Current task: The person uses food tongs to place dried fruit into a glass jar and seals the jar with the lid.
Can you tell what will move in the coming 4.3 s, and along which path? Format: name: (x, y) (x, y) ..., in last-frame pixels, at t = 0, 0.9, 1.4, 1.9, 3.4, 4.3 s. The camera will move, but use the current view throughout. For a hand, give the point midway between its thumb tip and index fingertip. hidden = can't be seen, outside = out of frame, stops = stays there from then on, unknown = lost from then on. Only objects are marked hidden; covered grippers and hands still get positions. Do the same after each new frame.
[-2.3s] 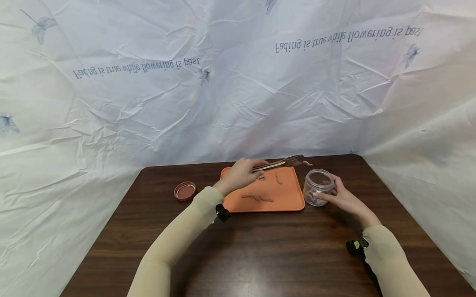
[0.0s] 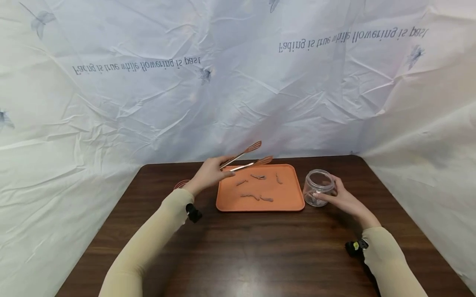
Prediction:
metal food tongs: (244, 160) (225, 189) (223, 189) (224, 188) (228, 164) (270, 155)
dried fruit strip: (242, 183) (242, 183) (241, 183) (242, 183) (246, 157) (295, 149)
left hand: (237, 166) (216, 195) (216, 196) (216, 197) (218, 172) (260, 162)

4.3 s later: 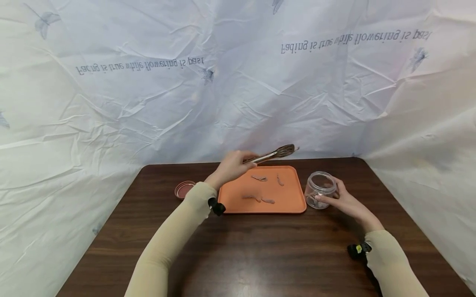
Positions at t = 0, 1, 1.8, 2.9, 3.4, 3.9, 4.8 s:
metal food tongs: (271, 155) (304, 173) (304, 179) (280, 171) (248, 177) (232, 190) (233, 200)
dried fruit strip: (295, 149) (332, 172) (329, 180) hidden hidden hidden hidden
left hand: (260, 162) (294, 179) (294, 184) (270, 178) (238, 186) (223, 197) (225, 208)

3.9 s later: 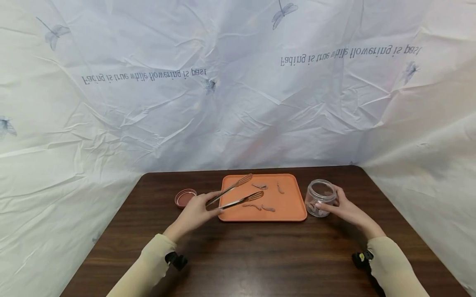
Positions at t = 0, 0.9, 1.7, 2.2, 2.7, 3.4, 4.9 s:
metal food tongs: (234, 197) (234, 207) (234, 211) (233, 211) (234, 212) (232, 205) (232, 214)
left hand: (224, 203) (226, 215) (226, 219) (226, 219) (225, 220) (224, 213) (224, 221)

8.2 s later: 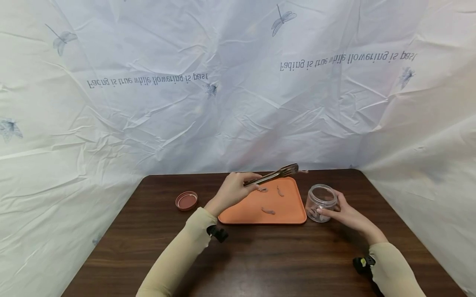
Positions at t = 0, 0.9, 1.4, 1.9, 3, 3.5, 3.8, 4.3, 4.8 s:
metal food tongs: (272, 176) (304, 189) (302, 192) (302, 191) (284, 182) (250, 169) (245, 173) (246, 187) (245, 191)
dried fruit strip: (301, 172) (335, 190) (330, 194) hidden hidden hidden hidden hidden hidden
left hand: (263, 184) (295, 196) (294, 198) (293, 196) (276, 188) (245, 175) (239, 179) (239, 193) (239, 198)

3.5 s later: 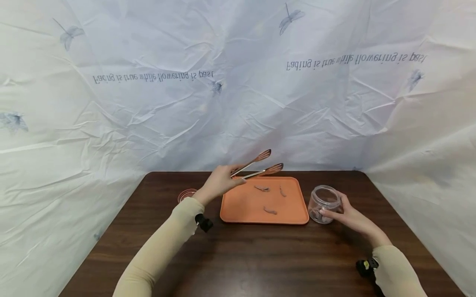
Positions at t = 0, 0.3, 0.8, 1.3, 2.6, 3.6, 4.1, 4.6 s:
metal food tongs: (254, 168) (249, 172) (249, 186) (248, 191) (251, 193) (247, 170) (250, 184) (253, 192)
left hand: (249, 175) (242, 178) (242, 192) (242, 197) (244, 201) (240, 178) (242, 190) (244, 198)

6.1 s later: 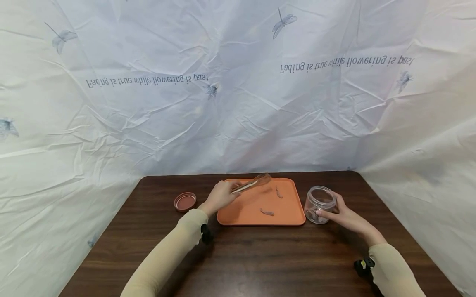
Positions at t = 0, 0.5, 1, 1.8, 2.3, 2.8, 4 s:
metal food tongs: (250, 185) (248, 166) (262, 165) (299, 180) (302, 191) (302, 193) (274, 178)
dried fruit strip: (266, 180) (264, 159) (282, 159) (323, 179) (324, 193) hidden hidden
left hand: (244, 191) (242, 173) (256, 172) (289, 186) (293, 198) (292, 200) (268, 184)

